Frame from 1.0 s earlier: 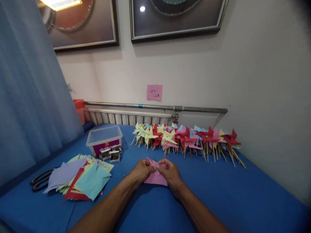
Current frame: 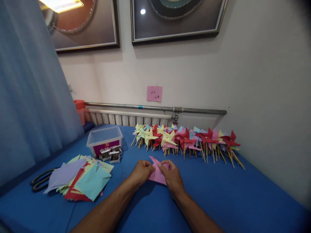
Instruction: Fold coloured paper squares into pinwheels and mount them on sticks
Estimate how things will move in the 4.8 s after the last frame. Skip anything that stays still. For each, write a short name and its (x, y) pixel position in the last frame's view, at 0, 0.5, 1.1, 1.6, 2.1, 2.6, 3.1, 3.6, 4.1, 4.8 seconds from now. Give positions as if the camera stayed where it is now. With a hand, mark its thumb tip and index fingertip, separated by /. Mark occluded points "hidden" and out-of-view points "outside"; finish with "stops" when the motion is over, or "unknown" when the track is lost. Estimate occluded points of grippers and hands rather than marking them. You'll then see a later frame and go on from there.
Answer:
left hand: (159, 165)/(151, 171) (160, 166)/(151, 171) (158, 169)/(151, 170) (157, 172)/(153, 172) (158, 169)/(152, 171) (160, 169)/(153, 171) (157, 167)/(152, 168) (156, 167)/(150, 168) (156, 168)/(150, 168) (156, 170)/(152, 170)

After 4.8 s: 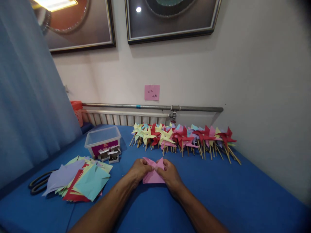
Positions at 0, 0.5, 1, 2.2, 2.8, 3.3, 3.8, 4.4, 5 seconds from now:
pink paper pinwheel: (154, 172) (150, 164) (151, 162) (154, 164) (154, 164) (155, 164) (154, 166) (156, 169) (156, 169)
left hand: (154, 169)/(151, 168) (150, 163)/(151, 162) (151, 161)/(149, 160) (155, 165)/(153, 165) (156, 164)/(153, 165) (154, 162)/(150, 165) (153, 164)/(153, 165) (155, 169)/(155, 168) (158, 168)/(156, 170)
right hand: (154, 167)/(156, 164) (156, 169)/(156, 156) (153, 172)/(151, 170) (156, 166)/(157, 172) (157, 167)/(157, 172) (160, 161)/(158, 159) (160, 168)/(156, 164) (157, 165)/(160, 167) (156, 166)/(157, 157)

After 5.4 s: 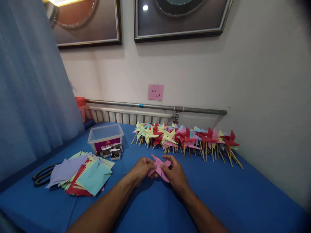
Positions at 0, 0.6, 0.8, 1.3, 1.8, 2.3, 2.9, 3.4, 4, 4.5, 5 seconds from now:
left hand: (158, 165)/(156, 167) (158, 165)/(153, 165) (158, 164)/(153, 166) (160, 167)/(156, 167) (156, 161)/(154, 161) (117, 153)/(118, 155) (117, 154)/(117, 153) (115, 151)/(116, 151) (126, 158)/(128, 159) (136, 160)/(137, 161) (138, 163)/(140, 164)
right hand: (161, 164)/(161, 157) (160, 162)/(162, 152) (159, 162)/(159, 162) (159, 162)/(158, 164) (160, 160)/(160, 164) stops

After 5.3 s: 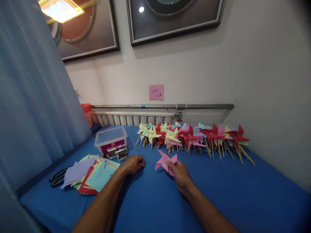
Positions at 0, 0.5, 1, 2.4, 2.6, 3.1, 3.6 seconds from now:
left hand: (142, 165)/(143, 167) (159, 163)/(158, 165) (162, 165)/(160, 167) (160, 165)/(159, 167) (159, 164)/(159, 167) (159, 164)/(157, 164) (159, 164)/(156, 164)

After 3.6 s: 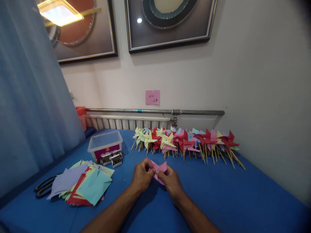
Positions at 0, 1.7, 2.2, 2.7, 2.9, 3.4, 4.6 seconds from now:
thin wooden stick: hidden hidden (117, 126) (146, 154) (146, 155) (148, 158) (152, 170)
left hand: (154, 170)/(151, 170) (111, 146)/(110, 144) (116, 131)/(119, 133) (144, 156)/(148, 158) (144, 158)/(149, 159) (145, 160)/(148, 163) (156, 172)/(152, 174)
right hand: (155, 168)/(156, 169) (157, 168)/(157, 169) (157, 167)/(158, 168) (158, 166)/(159, 166) (159, 166)/(161, 166) (161, 165)/(164, 166) (161, 164)/(163, 164)

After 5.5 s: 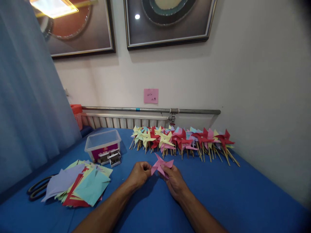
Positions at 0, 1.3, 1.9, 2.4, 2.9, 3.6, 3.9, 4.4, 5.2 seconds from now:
pink paper pinwheel: (161, 166) (162, 166) (162, 165) (161, 165) (161, 165) (162, 165) (162, 165) (165, 163) (167, 162)
left hand: (157, 170)/(151, 173) (158, 171)/(151, 174) (159, 172)/(151, 174) (159, 172)/(152, 174) (159, 172)/(152, 175) (159, 172)/(152, 175) (159, 172)/(152, 175) (153, 172)/(153, 174) (150, 172)/(151, 174)
right hand: (160, 163)/(161, 164) (160, 164)/(162, 164) (161, 164)/(163, 163) (161, 164)/(163, 164) (161, 163)/(162, 163) (161, 164)/(163, 163) (161, 163)/(164, 163) (165, 161)/(168, 161) (167, 158)/(169, 160)

